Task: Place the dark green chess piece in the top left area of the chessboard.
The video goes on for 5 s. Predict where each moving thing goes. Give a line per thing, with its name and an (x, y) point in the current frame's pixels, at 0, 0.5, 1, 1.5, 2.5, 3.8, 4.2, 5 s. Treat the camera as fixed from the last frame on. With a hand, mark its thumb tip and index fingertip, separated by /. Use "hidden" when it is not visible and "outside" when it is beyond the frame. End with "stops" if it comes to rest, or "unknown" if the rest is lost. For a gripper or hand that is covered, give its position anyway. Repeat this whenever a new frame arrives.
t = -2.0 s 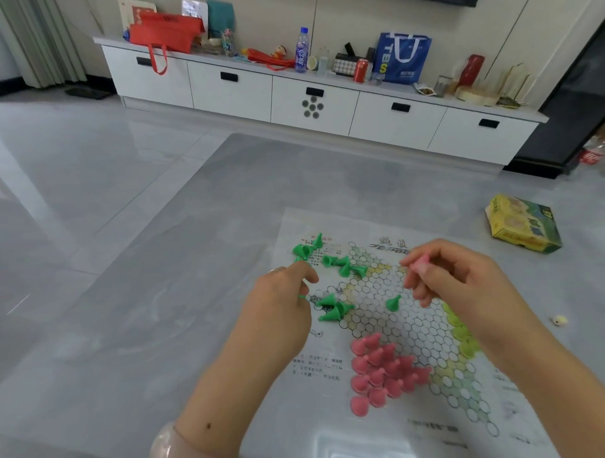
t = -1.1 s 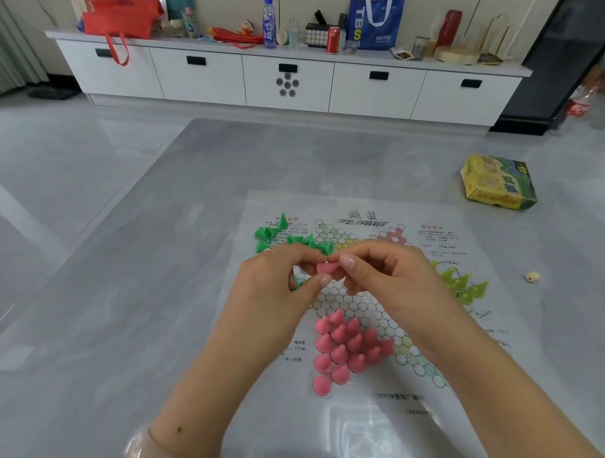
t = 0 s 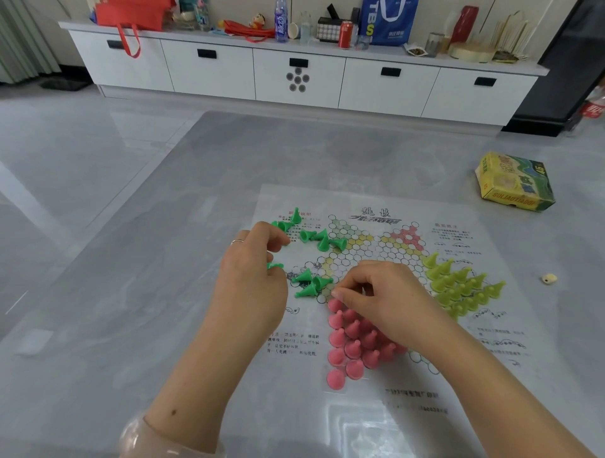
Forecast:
bunch of dark green cone pieces: hidden (247, 262) (220, 256) (216, 258) (245, 259) (240, 260) (246, 258) (263, 243)
dark green cone game piece: hidden hidden hidden hidden hidden hidden (262, 194) (336, 212)
left hand: (260, 264)/(286, 236) (252, 245)/(259, 227) (227, 239)/(236, 221) (219, 238)/(229, 220) (237, 235)/(261, 223) (222, 242)/(256, 228) (244, 232)/(258, 229) (288, 226)/(285, 247)
right hand: (331, 286)/(333, 304) (370, 250)/(356, 246) (325, 290)/(322, 228) (269, 275)/(264, 250) (235, 222)/(227, 221) (222, 238)/(213, 236) (266, 189)/(244, 190) (338, 204)/(335, 204)

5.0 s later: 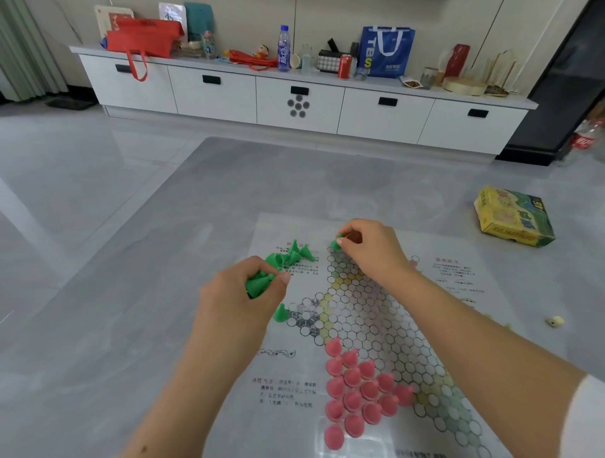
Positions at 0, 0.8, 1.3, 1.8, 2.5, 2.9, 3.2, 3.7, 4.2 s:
bunch of dark green cone pieces: (260, 283) (249, 283) (265, 296) (268, 297) (256, 287) (253, 286) (257, 289) (263, 297) (257, 296)
dark green cone game piece: hidden hidden (282, 286) (302, 263) (343, 252) stops
dark green cone game piece: hidden hidden hidden hidden hidden hidden hidden (279, 274) (327, 237)
left hand: (287, 265)/(283, 287) (277, 268)/(276, 287) (279, 268)/(292, 283) (279, 269)/(298, 285) (274, 263)/(280, 280) (274, 264)/(280, 275) (266, 267)/(284, 267) (274, 258)/(291, 274) (277, 269)/(283, 273)
right hand: (338, 237)/(335, 236) (337, 241)/(334, 232) (288, 294)/(281, 277) (303, 264)/(298, 265) (345, 247)/(344, 246) (343, 249)/(342, 247) (347, 242)/(346, 239) (285, 266)/(276, 266) (331, 221)/(329, 227)

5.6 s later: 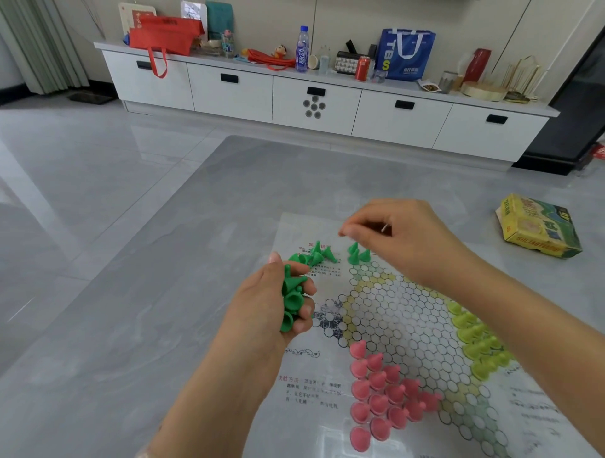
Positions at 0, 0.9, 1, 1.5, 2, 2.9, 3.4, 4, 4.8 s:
bunch of dark green cone pieces: (291, 297) (300, 300) (302, 302) (300, 307) (299, 308) (309, 305) (313, 307) (297, 314) (303, 312)
dark green cone game piece: (294, 282) (304, 284) (312, 277) (379, 255) (376, 262) hidden hidden (376, 262) (376, 262)
dark green cone game piece: hidden hidden hidden hidden hidden hidden (327, 269) (374, 245) (367, 266)
left hand: (279, 249)/(309, 270) (294, 251)/(315, 275) (293, 253)/(315, 276) (304, 280)/(317, 274) (308, 277)/(316, 275) (316, 258)/(332, 280) (319, 256)/(340, 280) (307, 294)/(320, 279) (311, 283)/(320, 278)
right hand: (343, 227)/(334, 231) (312, 270)/(303, 275) (322, 261)/(313, 266) (385, 240)/(380, 247) (379, 248)/(376, 253) (359, 250)/(345, 249) (330, 264)/(318, 263) (380, 233)/(375, 235) (369, 252)/(365, 255)

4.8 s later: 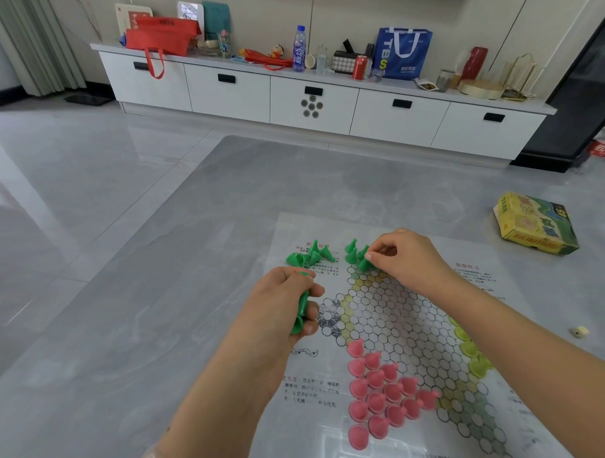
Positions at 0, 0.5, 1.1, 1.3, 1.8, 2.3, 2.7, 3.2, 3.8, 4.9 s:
bunch of dark green cone pieces: (301, 312) (309, 306) (309, 301) (306, 302) (307, 305) (294, 322) (300, 326) (298, 328) (270, 300) (286, 298)
dark green cone game piece: hidden (322, 275) (323, 283) (321, 280) (322, 286) (361, 248) (353, 265) stops
left hand: (308, 283)/(317, 277) (318, 259)/(336, 279) (318, 258)/(324, 288) (316, 257)/(322, 288) (318, 261)/(320, 293) (300, 309)/(312, 287) (296, 309)/(312, 286) (294, 313)/(309, 288) (272, 271)/(275, 268) (294, 289)/(298, 270)
right hand: (366, 251)/(363, 253) (375, 239)/(370, 242) (341, 263)/(331, 266) (333, 279)/(327, 275) (327, 290)/(321, 284) (367, 233)/(362, 237) (354, 248)/(352, 253) (353, 250)/(352, 255) (341, 249)/(338, 250) (403, 249)/(393, 250)

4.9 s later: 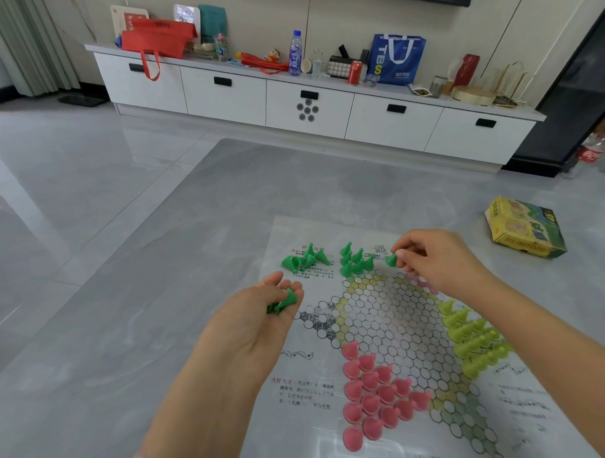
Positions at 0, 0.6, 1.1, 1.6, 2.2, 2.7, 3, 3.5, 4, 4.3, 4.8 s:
bunch of dark green cone pieces: (282, 301) (281, 288) (282, 286) (289, 294) (286, 294) (289, 296) (287, 296) (286, 296) (313, 289) (314, 286) hidden
dark green cone game piece: (391, 260) (379, 269) (380, 270) hidden hidden hidden hidden hidden hidden hidden hidden
dark green cone game piece: hidden hidden hidden (305, 269) (323, 266) (378, 270) (370, 274) stops
dark green cone game piece: hidden hidden hidden hidden hidden hidden hidden hidden (309, 277) (309, 278) (337, 259)
left hand: (289, 292)/(293, 273) (280, 264)/(288, 267) (284, 262)/(295, 262) (295, 272)/(310, 265) (286, 272)/(301, 262) (293, 277)/(303, 265) (291, 276)/(302, 265) (291, 282)/(301, 266) (318, 279)/(310, 252) (320, 278)/(304, 251) (311, 287)/(307, 262)
right hand: (397, 252)/(387, 253) (382, 258)/(376, 259) (383, 261)/(375, 255) (312, 261)/(303, 259) (322, 264)/(317, 261) (379, 262)/(377, 261) (369, 266)/(370, 263) (370, 265)/(369, 257) (316, 263)/(298, 254) (312, 271)/(297, 273) (341, 239)/(337, 242)

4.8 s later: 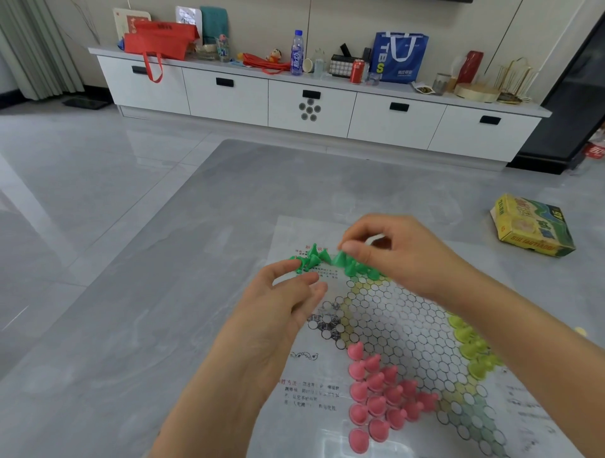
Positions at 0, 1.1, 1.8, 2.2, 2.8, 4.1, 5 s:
bunch of dark green cone pieces: hidden (282, 280) (252, 281) (250, 287) (294, 294) (279, 297) (285, 296)
dark green cone game piece: (341, 259) (364, 277) hidden hidden hidden hidden (362, 280)
dark green cone game piece: hidden hidden hidden hidden (273, 290) (353, 282) (351, 284)
left hand: (315, 288)/(311, 262) (271, 253)/(288, 273) (257, 268)/(264, 268) (254, 272)/(261, 269) (292, 282)/(303, 269) (283, 278)/(291, 274) (291, 277)/(297, 274)
right hand: (345, 239)/(341, 242) (364, 267)/(358, 263) (291, 260)/(293, 243) (290, 268)/(289, 265) (278, 295)/(276, 290) (346, 266)/(341, 266) (317, 369)/(307, 354)

